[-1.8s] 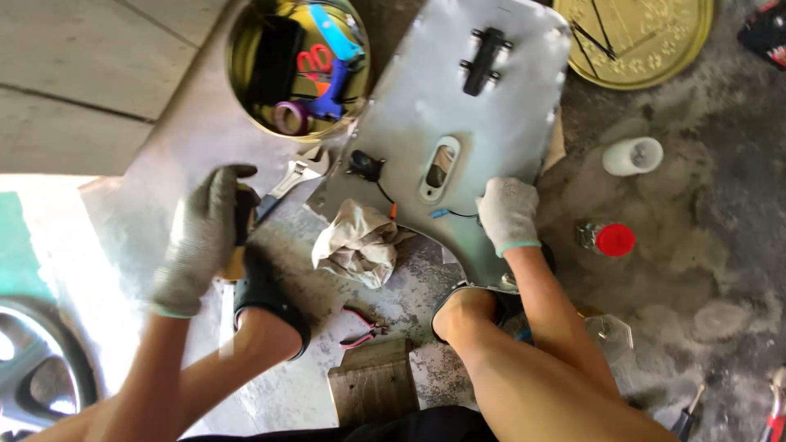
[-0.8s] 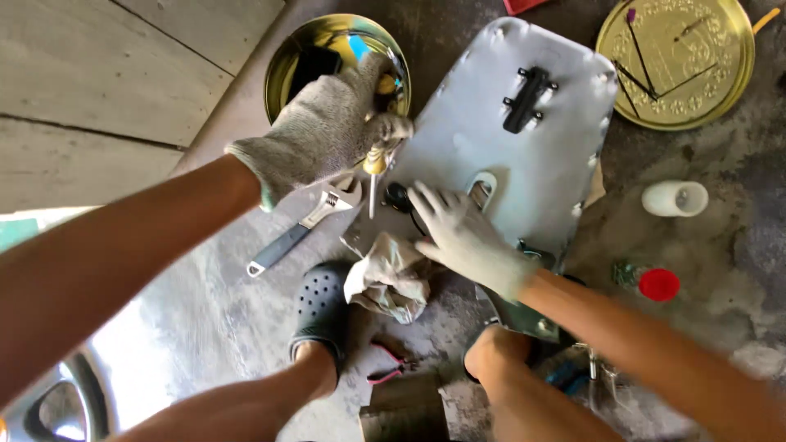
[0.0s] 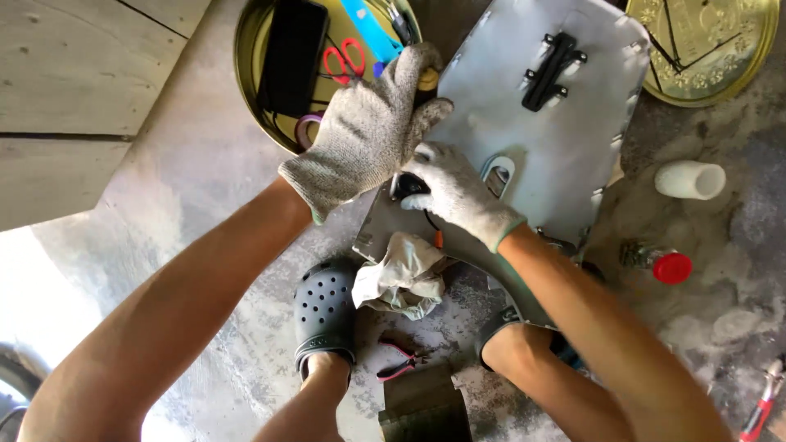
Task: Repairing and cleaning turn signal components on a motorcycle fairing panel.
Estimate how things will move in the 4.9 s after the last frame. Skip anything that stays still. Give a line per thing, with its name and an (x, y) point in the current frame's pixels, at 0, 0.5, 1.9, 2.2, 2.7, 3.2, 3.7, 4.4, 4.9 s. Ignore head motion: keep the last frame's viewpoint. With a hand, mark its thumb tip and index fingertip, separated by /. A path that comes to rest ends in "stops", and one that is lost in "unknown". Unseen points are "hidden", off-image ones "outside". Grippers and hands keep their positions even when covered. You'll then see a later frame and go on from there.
yellow and black screwdriver: (425, 88) (429, 99) (432, 98) (434, 100) (425, 140) (426, 142) (406, 154) (412, 138) (417, 140)
amber and black turn signal with orange connector: (408, 187) (407, 193) (408, 190) (407, 189) (407, 200) stops
left hand: (443, 114)/(420, 61) (452, 120)/(436, 70) (468, 110)/(434, 80) (468, 107)/(421, 73) (455, 122)/(438, 99) (446, 119)/(461, 94) (448, 113)/(434, 90) (416, 132)/(441, 93) (419, 127)/(430, 117)
right hand: (403, 211)/(391, 166) (392, 215)/(408, 168) (398, 206)/(421, 168) (395, 201)/(414, 170) (393, 194)/(395, 185) (390, 198)/(391, 188) (392, 199)/(394, 191) (391, 200)/(391, 192) (398, 194)/(395, 189)

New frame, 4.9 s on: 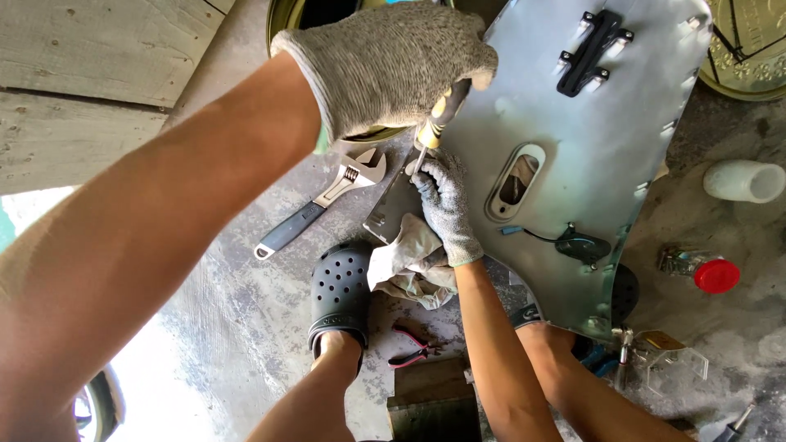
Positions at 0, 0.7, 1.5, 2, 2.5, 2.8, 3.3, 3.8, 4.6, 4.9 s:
yellow and black screwdriver: (440, 113) (404, 119) (418, 107) (437, 120) (438, 124) (452, 133) (435, 62) (435, 60) (508, 123) (510, 123)
amber and black turn signal with orange connector: (429, 180) (427, 174) (423, 173) (420, 173) (422, 181) (423, 180) (424, 180) (425, 179) (449, 180) (449, 180)
left hand: (443, 99)/(456, 88) (373, 79)/(352, 37) (373, 90)/(375, 36) (451, 122)/(453, 96) (453, 143)/(433, 123) (448, 177)/(458, 120) (463, 107)/(429, 47) (457, 107)/(418, 49) (513, 161)/(504, 95) (512, 158)/(511, 96)
right hand: (414, 174)/(412, 169) (402, 182)/(417, 151) (403, 177)/(415, 164) (403, 183)/(412, 170) (406, 187)/(425, 178) (412, 181)/(430, 170) (421, 182)/(419, 175) (418, 189)/(422, 177) (481, 170)/(489, 159) (475, 180)/(489, 158)

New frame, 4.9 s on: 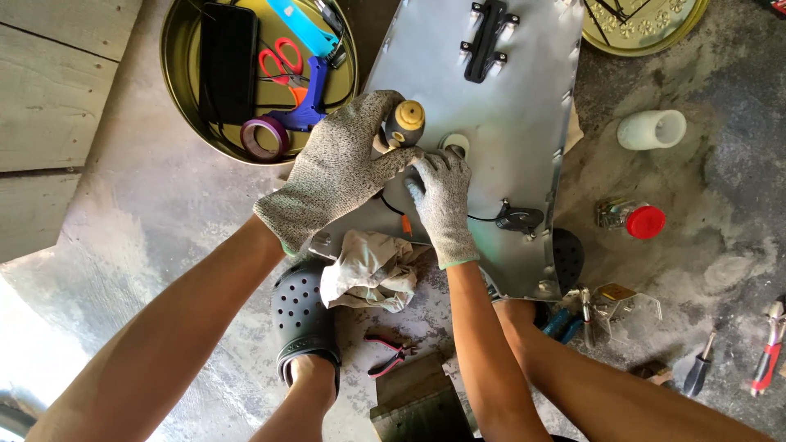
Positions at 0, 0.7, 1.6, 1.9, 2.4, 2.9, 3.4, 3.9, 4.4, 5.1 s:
yellow and black screwdriver: (405, 126) (393, 115) (390, 110) (393, 92) (409, 97) (402, 128) (389, 112) (396, 92) (403, 103) (399, 105)
left hand: (416, 159)/(401, 102) (411, 145)/(388, 95) (406, 142)/(386, 92) (407, 120)/(392, 36) (430, 47)/(441, 39) (403, 105)/(408, 38) (426, 48)/(380, 60) (392, 94)/(420, 59) (438, 62)/(370, 60) (403, 77)/(378, 36)
right hand: (407, 183)/(414, 161) (391, 184)/(404, 150) (387, 179)/(390, 163) (380, 173)/(390, 164) (384, 172)/(387, 165) (382, 170)/(388, 165) (389, 175)/(386, 162) (385, 174)/(388, 165) (385, 172)/(387, 163) (388, 167)/(386, 159)

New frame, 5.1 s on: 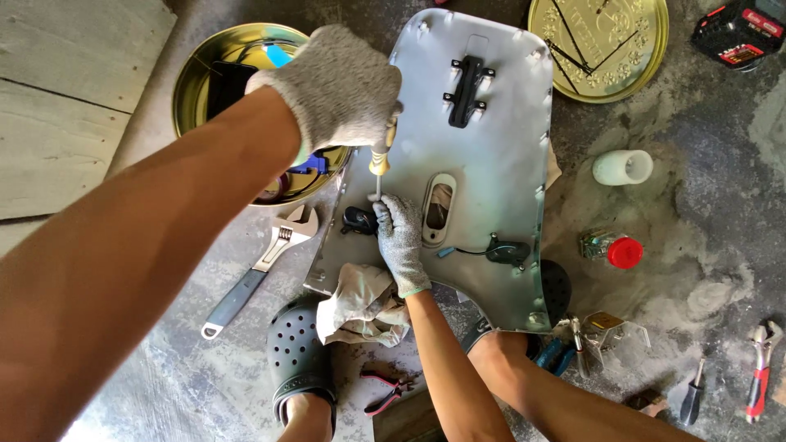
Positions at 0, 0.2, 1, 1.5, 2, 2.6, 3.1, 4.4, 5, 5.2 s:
yellow and black screwdriver: (382, 150) (387, 153) (383, 149) (383, 150) (372, 157) (368, 155) (370, 145) (137, 280) (306, 344) (310, 302)
amber and black turn signal with orange connector: (360, 221) (360, 218) (361, 213) (362, 213) (359, 215) (360, 218) (361, 219) (371, 196) (392, 233) (416, 324)
left hand: (384, 126)/(362, 93) (417, 103)/(380, 101) (407, 115)/(397, 95) (416, 103)/(377, 101) (389, 132)/(364, 108) (398, 124)/(356, 109) (382, 125)/(375, 96) (82, 254)/(131, 227) (307, 301)/(297, 308) (297, 324)/(293, 323)
right hand: (377, 205)/(374, 198) (374, 205)/(376, 195) (378, 198)/(378, 190) (373, 198)/(382, 190) (375, 199)/(374, 190) (379, 202)/(375, 190) (379, 196)/(373, 190) (393, 201)/(388, 188) (428, 234)/(421, 221) (440, 306)/(430, 299)

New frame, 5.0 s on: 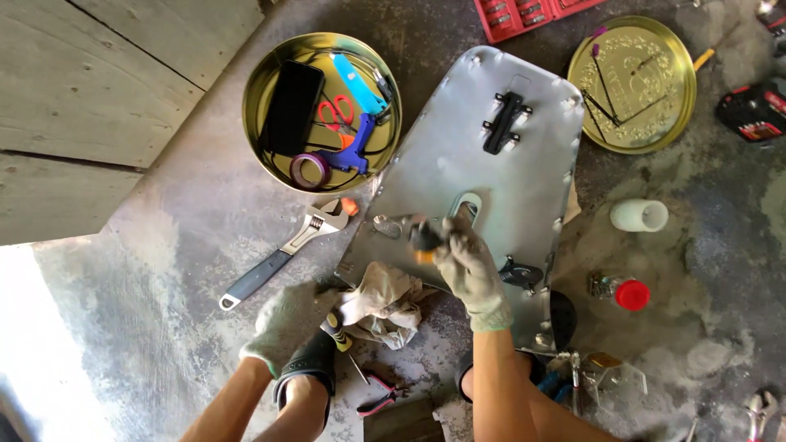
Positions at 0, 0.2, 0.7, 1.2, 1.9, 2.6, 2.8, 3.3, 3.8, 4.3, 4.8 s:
yellow and black screwdriver: (333, 325) (346, 285) stops
amber and black turn signal with orange connector: (426, 239) (438, 324) (383, 337) (361, 333) (360, 334) (356, 329) (355, 330) (358, 336) (406, 280) (453, 282) (524, 274)
left hand: (334, 291)/(320, 297) (323, 309)/(317, 308) (372, 358)/(392, 340) (363, 342)/(368, 322) (356, 342)/(360, 327) (353, 341)/(362, 324) (350, 340)/(362, 323) (354, 343)/(360, 324) (389, 304)/(404, 262) (433, 300)/(436, 288) (370, 312)/(377, 262)
right hand: (460, 245)/(455, 233) (464, 310)/(454, 304) (413, 332)/(406, 331) (403, 233)/(385, 201) (394, 265)/(381, 241) (370, 289)/(364, 242) (389, 274)/(396, 242) (491, 277)/(499, 305) (502, 281)/(466, 258) (494, 293)/(475, 262) (535, 298)/(520, 242)

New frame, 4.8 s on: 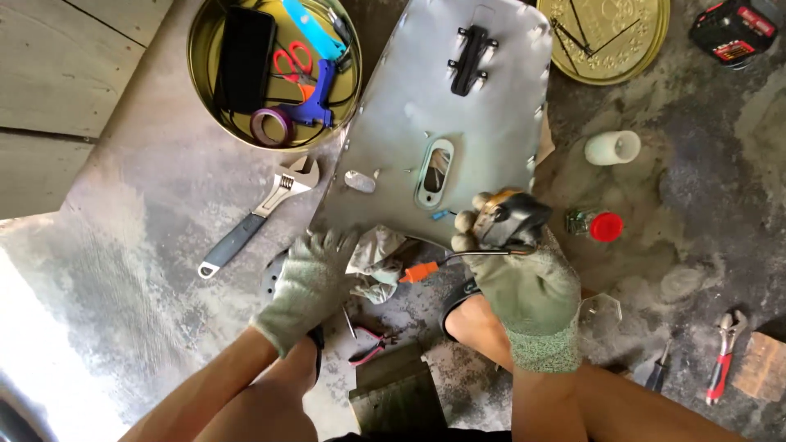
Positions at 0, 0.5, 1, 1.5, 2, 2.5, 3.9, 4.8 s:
amber and black turn signal with orange connector: (510, 221) (500, 225) (481, 220) (454, 231) (474, 224) (476, 237) (437, 272) (473, 255)
crumpled off-white rag: (372, 262) (370, 270) (322, 297) (384, 277) (348, 237) (357, 239) (318, 240) (284, 222)
left hand: (358, 279)/(360, 228) (345, 266)/(345, 248) (253, 294)/(275, 307) (379, 317)/(401, 257) (382, 300)/(408, 262) (380, 296)/(431, 246) (397, 333)/(375, 239) (394, 312)/(410, 290)
right hand: (522, 245)/(504, 188) (531, 244)/(488, 191) (517, 228)/(466, 194) (472, 253)/(467, 201) (457, 262)/(481, 208) (508, 239)/(471, 204) (406, 322)/(473, 281) (454, 278)/(502, 213)

